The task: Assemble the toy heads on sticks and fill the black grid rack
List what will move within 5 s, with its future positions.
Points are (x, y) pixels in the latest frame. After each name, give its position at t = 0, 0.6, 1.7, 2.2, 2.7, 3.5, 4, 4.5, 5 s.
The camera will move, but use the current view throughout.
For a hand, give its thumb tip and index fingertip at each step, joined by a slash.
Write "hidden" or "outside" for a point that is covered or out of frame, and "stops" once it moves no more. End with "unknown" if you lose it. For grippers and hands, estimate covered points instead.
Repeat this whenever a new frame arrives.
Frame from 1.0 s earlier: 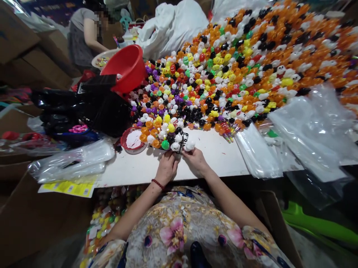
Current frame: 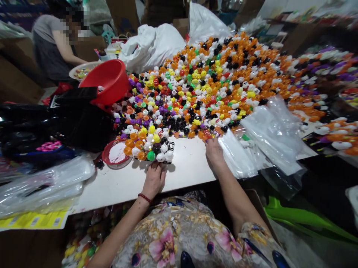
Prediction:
orange toy head on stick: (208, 137) (179, 144) (173, 147) (174, 147) hidden hidden hidden hidden hidden
red toy head on stick: hidden (207, 134) (207, 134) (208, 134) (186, 138) (175, 146) hidden hidden hidden
black toy head on stick: hidden hidden hidden hidden hidden hidden (211, 139) (181, 141) (173, 136)
left hand: (163, 170)/(165, 162) (164, 169)/(165, 161) (164, 170)/(166, 162) (173, 172)/(178, 161) (174, 153)/(177, 149) (178, 149)/(178, 140) (179, 148)/(179, 139) (179, 146)/(178, 142) (177, 145)/(178, 141)
right hand: (207, 144)/(205, 142) (170, 152)/(171, 152) (169, 155)/(165, 153) (210, 143)/(209, 141) (182, 146)/(182, 146) (168, 151)/(167, 149) (209, 144)/(208, 143) (188, 150)/(184, 148) (173, 143)/(171, 142)

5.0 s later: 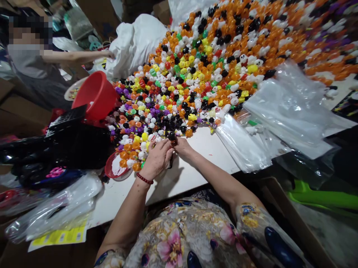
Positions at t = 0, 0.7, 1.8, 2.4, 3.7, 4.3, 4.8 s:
black grid rack with toy heads: (143, 153) (144, 154) (157, 167) (159, 173) (159, 169) stops
white toy head on stick: hidden (166, 165) (153, 186) (150, 189) stops
orange toy head on stick: hidden (167, 155) (161, 184) (159, 187) stops
red toy head on stick: hidden (169, 148) (171, 180) (170, 182) stops
black toy head on stick: (172, 136) (170, 140) (181, 175) (180, 178) stops
clear plastic bag: (242, 144) (242, 144) (242, 144) (242, 144) (238, 139) (245, 137) (270, 137)
left hand: (171, 149)/(173, 144) (163, 188)/(167, 186) (123, 153)/(136, 144) (168, 137)/(172, 138) (250, 167)/(246, 153) (251, 162)/(247, 145) (245, 154)/(245, 148)
right hand: (171, 145)/(168, 145) (174, 149)/(169, 149) (173, 122)/(165, 124) (163, 128)/(160, 134) (249, 138)/(245, 140) (257, 113)/(256, 116) (355, 75)/(335, 91)

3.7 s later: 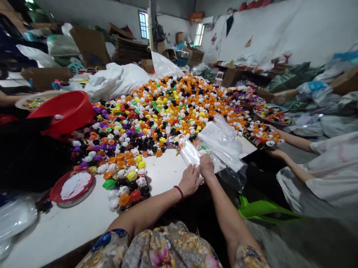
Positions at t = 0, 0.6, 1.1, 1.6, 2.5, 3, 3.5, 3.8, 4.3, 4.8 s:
clear plastic bag: (194, 158) (197, 155) (206, 152) (199, 179) (196, 195) (183, 202) (217, 188) (225, 189) (218, 198) (212, 203)
left hand: (201, 179)/(199, 168) (203, 175)/(200, 163) (197, 167)/(198, 164) (179, 160)/(178, 166) (188, 174)/(184, 181) (193, 181)/(188, 190) (177, 176)/(174, 172) (186, 189)/(178, 179) (193, 189)/(192, 188) (188, 188)/(184, 193)
right hand: (201, 157)/(199, 159) (203, 139)/(203, 142) (226, 124)/(225, 130) (220, 165)/(219, 171) (206, 187)/(208, 190) (182, 196)/(186, 185) (221, 165)/(224, 178) (232, 163)/(236, 176) (230, 170)/(236, 180) (236, 188)/(242, 192)

